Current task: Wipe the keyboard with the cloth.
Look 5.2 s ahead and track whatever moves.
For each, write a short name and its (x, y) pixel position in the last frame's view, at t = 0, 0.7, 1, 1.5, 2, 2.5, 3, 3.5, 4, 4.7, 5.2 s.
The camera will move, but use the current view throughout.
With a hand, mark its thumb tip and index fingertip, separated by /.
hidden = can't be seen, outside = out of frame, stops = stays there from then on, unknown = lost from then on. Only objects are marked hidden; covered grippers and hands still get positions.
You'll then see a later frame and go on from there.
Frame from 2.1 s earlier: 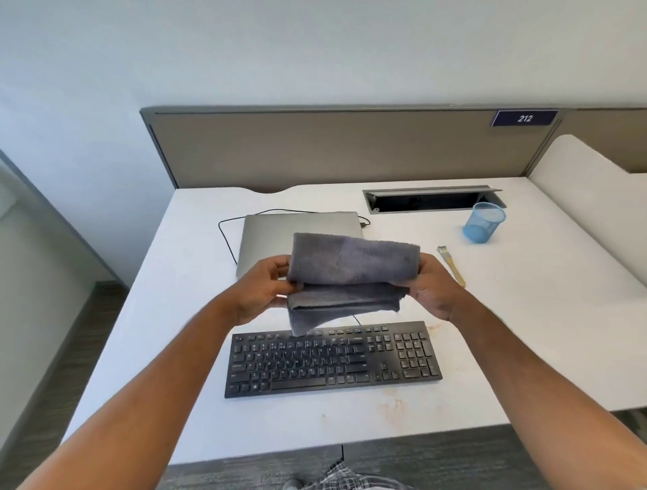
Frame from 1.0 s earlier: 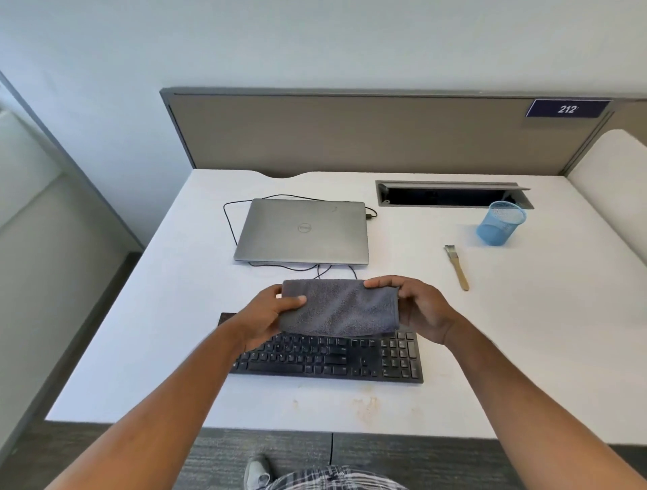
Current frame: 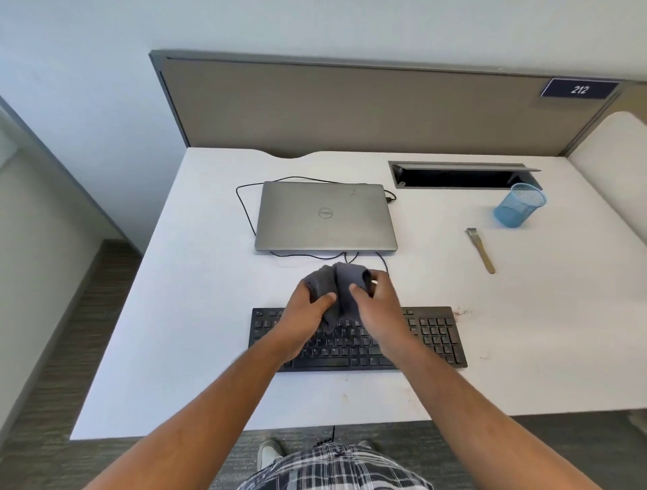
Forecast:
gray cloth: (338, 290) (337, 295) (316, 300) (285, 300) (298, 311) (262, 317) (296, 319) (269, 307) (255, 319) (265, 322) (257, 313)
left hand: (331, 295)/(330, 285) (326, 294)/(328, 278) (325, 288)/(310, 278) (296, 293)/(299, 292) (262, 347)/(246, 304) (258, 366)/(253, 306) stops
right hand: (354, 283)/(360, 275) (343, 295)/(336, 287) (326, 293)/(325, 276) (279, 316)/(290, 269) (301, 321)/(301, 281) (288, 323)/(260, 306) (323, 326)/(291, 312) (288, 318)/(265, 296) (277, 328)/(256, 313) (288, 327)/(265, 312) (277, 314)/(257, 300)

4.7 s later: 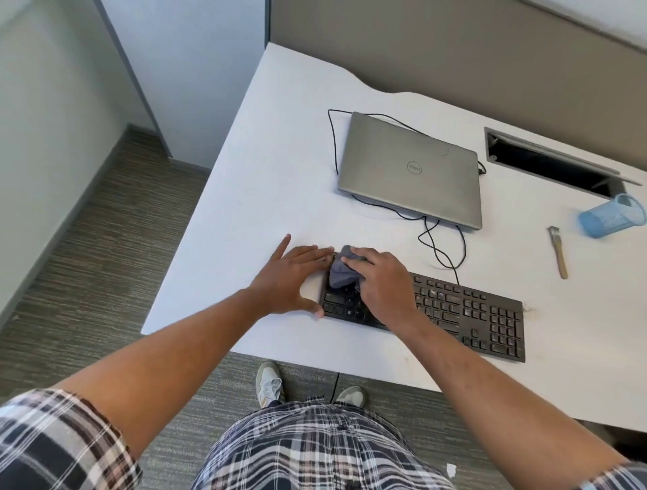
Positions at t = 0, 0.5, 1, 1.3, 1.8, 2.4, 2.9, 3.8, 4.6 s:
gray cloth: (345, 269) (338, 258) (335, 264) (337, 258) (334, 285) (353, 262) (347, 262) (360, 260) (369, 263)
right hand: (368, 280)/(347, 259) (359, 264)/(341, 245) (351, 276)/(337, 256) (352, 263)/(336, 245) (357, 285)/(329, 273) (338, 274)/(345, 253) (349, 269)/(351, 263) (358, 267)/(362, 261) (363, 265)/(362, 252)

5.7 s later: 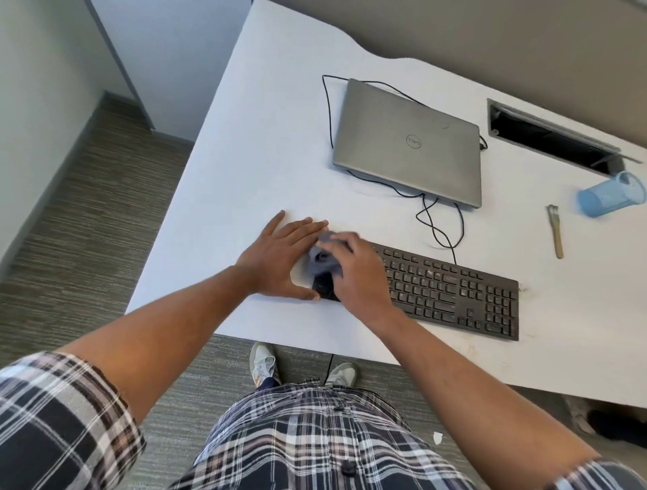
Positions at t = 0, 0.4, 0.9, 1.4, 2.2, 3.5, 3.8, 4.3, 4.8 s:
gray cloth: (326, 258) (313, 282) (335, 303) (343, 302) (401, 300) (349, 259) (357, 247) (354, 271) (345, 262)
left hand: (321, 295)/(322, 226) (317, 295)/(321, 228) (317, 298)/(322, 227) (317, 299)/(323, 226) (318, 299)/(323, 225) (334, 296)/(327, 228) stops
right hand: (341, 274)/(323, 248) (328, 296)/(314, 271) (355, 310)/(331, 297) (360, 310)/(340, 295) (406, 313)/(399, 287) (355, 290)/(344, 257) (360, 273)/(350, 245) (355, 299)/(346, 273) (357, 281)/(339, 259)

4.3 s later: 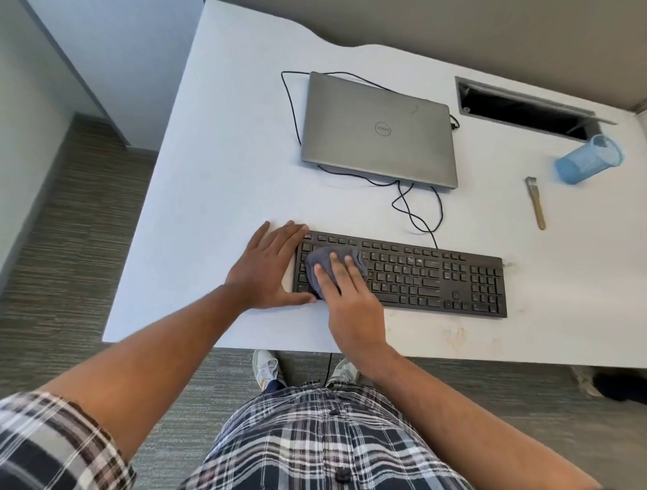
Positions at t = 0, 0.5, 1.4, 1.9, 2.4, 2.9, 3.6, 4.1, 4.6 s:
gray cloth: (332, 267) (322, 259) (399, 255) (456, 264) (498, 277) (489, 267) (488, 300) (498, 265) (496, 314)
left hand: (315, 296)/(301, 226) (315, 295)/(301, 227) (316, 295)/(301, 224) (318, 297)/(303, 225) (319, 299)/(304, 224) (370, 311)/(356, 234) (416, 311)/(412, 249) stops
right hand: (335, 295)/(325, 270) (334, 277)/(316, 257) (430, 271)/(390, 263) (488, 282)/(449, 271) (523, 290)/(498, 289) (514, 291)/(489, 282) (502, 323)/(476, 296) (517, 283)/(486, 279) (503, 328)/(487, 311)

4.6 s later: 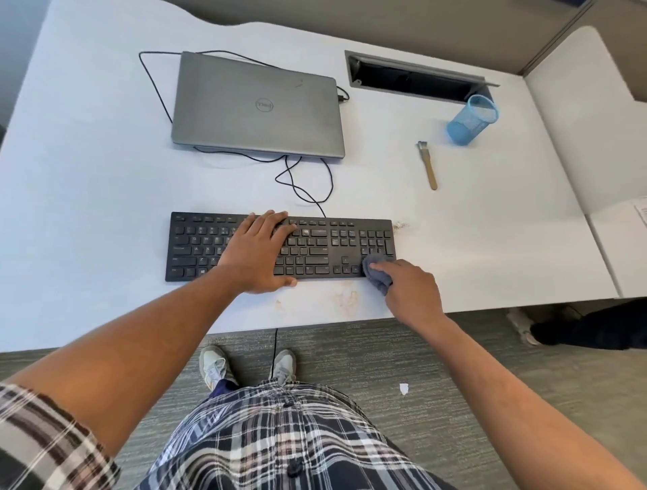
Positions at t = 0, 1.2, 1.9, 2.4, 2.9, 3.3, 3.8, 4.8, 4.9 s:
gray cloth: (377, 272) (324, 255) (328, 266) (334, 241) (339, 265) (331, 249) (305, 223) (303, 240) (298, 258)
left hand: (300, 280)/(294, 220) (299, 281)/(291, 221) (299, 280)/(291, 220) (300, 281)/(292, 220) (300, 281)/(292, 220) (293, 282)/(288, 214) (231, 285)/(223, 206) stops
right hand: (383, 283)/(370, 270) (338, 271)/(328, 272) (338, 274)/(318, 262) (349, 263)/(324, 239) (357, 270)/(332, 257) (345, 252)/(322, 232) (315, 236)/(302, 235) (315, 264)/(295, 239) (309, 275)/(291, 254)

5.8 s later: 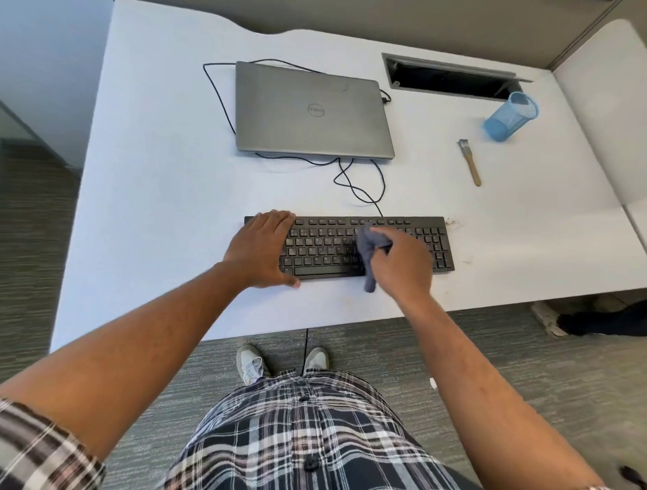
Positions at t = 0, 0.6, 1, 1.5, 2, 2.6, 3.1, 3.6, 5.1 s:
gray cloth: (371, 251) (347, 231) (328, 237) (317, 267) (285, 277) (281, 258) (269, 263) (261, 265) (400, 229)
left hand: (305, 284)/(292, 209) (295, 283)/(282, 206) (273, 289)/(260, 211) (272, 289)/(259, 210) (273, 288)/(257, 209) (266, 286)/(247, 209) (265, 285)/(246, 209) (258, 285)/(245, 209) (258, 287)/(247, 207)
right hand: (377, 246)/(366, 229) (359, 233)/(341, 210) (334, 253)/(321, 227) (325, 262)/(307, 246) (295, 271)/(276, 262) (291, 273)/(273, 254) (282, 273)/(258, 257) (273, 278)/(249, 262) (419, 253)/(395, 229)

